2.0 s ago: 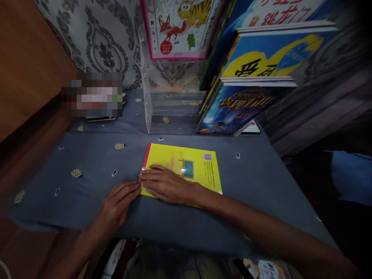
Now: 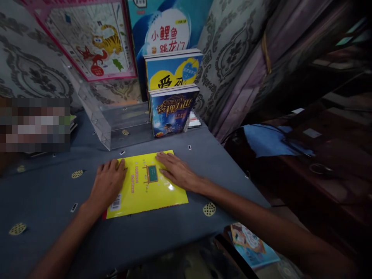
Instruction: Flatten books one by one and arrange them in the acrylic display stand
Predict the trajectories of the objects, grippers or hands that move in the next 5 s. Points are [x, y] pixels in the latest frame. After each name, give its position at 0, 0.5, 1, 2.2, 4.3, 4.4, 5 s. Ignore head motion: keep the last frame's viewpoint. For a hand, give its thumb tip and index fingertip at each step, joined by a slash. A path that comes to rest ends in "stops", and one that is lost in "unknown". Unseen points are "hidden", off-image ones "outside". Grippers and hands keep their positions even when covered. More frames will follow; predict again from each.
left hand: [124, 169]/[125, 162] [165, 174]/[170, 166] [173, 161]/[176, 153] [180, 198]/[186, 197] unknown
right hand: [160, 170]/[153, 159] [177, 151]/[167, 147] [178, 149]/[169, 143] [176, 153]/[169, 152] [174, 153]/[167, 152] [174, 153]/[167, 152] [176, 151]/[168, 149]

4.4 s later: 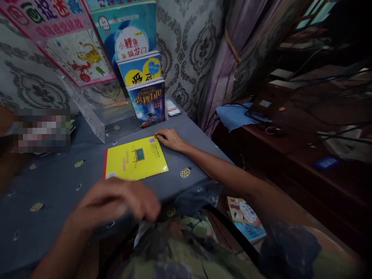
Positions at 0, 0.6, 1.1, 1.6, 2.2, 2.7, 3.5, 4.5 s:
yellow workbook: [134, 161] [134, 161] [134, 161] [134, 161] [134, 161] [134, 161] [133, 154] [142, 161]
right hand: [157, 136]/[153, 137] [159, 134]/[153, 134] [159, 133]/[153, 131] [158, 138]/[151, 136] [157, 139]/[151, 138] [156, 142]/[151, 139] [160, 121]/[153, 141] [150, 142]/[147, 138]

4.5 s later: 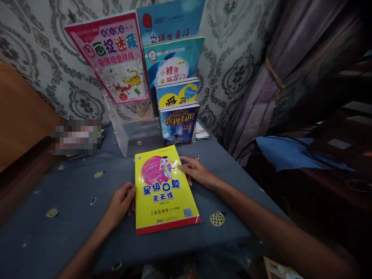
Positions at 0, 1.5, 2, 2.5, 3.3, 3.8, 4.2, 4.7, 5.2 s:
left hand: [143, 188]/[136, 194] [138, 168]/[143, 163] [142, 167]/[144, 164] [146, 167]/[151, 162] [159, 162]/[164, 157] [173, 158]/[177, 153] stops
right hand: [175, 168]/[171, 161] [140, 171]/[138, 161] [147, 171]/[146, 161] [151, 172]/[150, 159] [170, 166]/[168, 158] [176, 163]/[173, 153] [176, 164]/[173, 154] [177, 164]/[174, 157] [178, 163]/[177, 163]

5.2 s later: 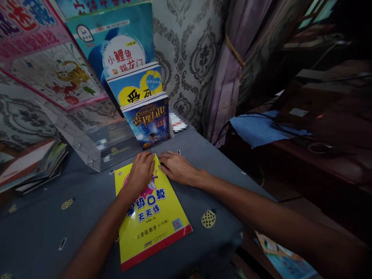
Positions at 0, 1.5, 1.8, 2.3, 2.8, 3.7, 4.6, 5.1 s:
yellow workbook: [146, 206] [146, 206] [146, 206] [146, 206] [145, 204] [141, 200] stops
left hand: [153, 160]/[156, 155] [151, 160]/[156, 155] [151, 161]/[156, 155] [152, 165]/[160, 159] [152, 166]/[159, 158] [153, 170]/[161, 161] [155, 178]/[165, 168] [155, 181]/[166, 171]
right hand: [159, 166]/[159, 165] [159, 165]/[155, 161] [159, 168]/[155, 164] [162, 179]/[155, 169] [179, 237]/[164, 190] unknown

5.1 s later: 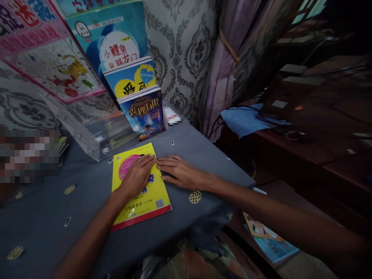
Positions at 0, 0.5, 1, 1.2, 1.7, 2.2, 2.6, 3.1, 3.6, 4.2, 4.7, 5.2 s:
left hand: [150, 167]/[160, 158] [149, 175]/[159, 166] [153, 190]/[165, 180] [159, 198]/[167, 185] [165, 216]/[170, 199] [160, 218]/[166, 208] [157, 216]/[165, 207] [156, 216]/[165, 207] [158, 229]/[167, 210] [136, 245]/[144, 225] [116, 250]/[123, 230] [125, 217]/[128, 217]
right hand: [161, 178]/[152, 169] [162, 177]/[151, 169] [163, 175]/[153, 170] [165, 178]/[155, 173] [172, 195]/[158, 191] [177, 214]/[163, 209] [178, 215]/[164, 209] [178, 214]/[165, 212] [179, 219]/[166, 214] [179, 220]/[165, 216] [177, 224]/[165, 216] [154, 232]/[145, 220]

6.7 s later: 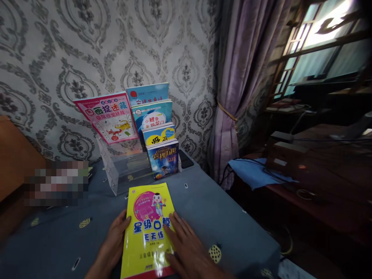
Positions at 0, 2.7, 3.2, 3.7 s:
yellow workbook: [150, 228] [145, 205] [144, 205] [136, 205]
left hand: [137, 216]/[132, 208] [118, 207]/[122, 205] [117, 207]/[122, 206] [111, 206]/[115, 202]

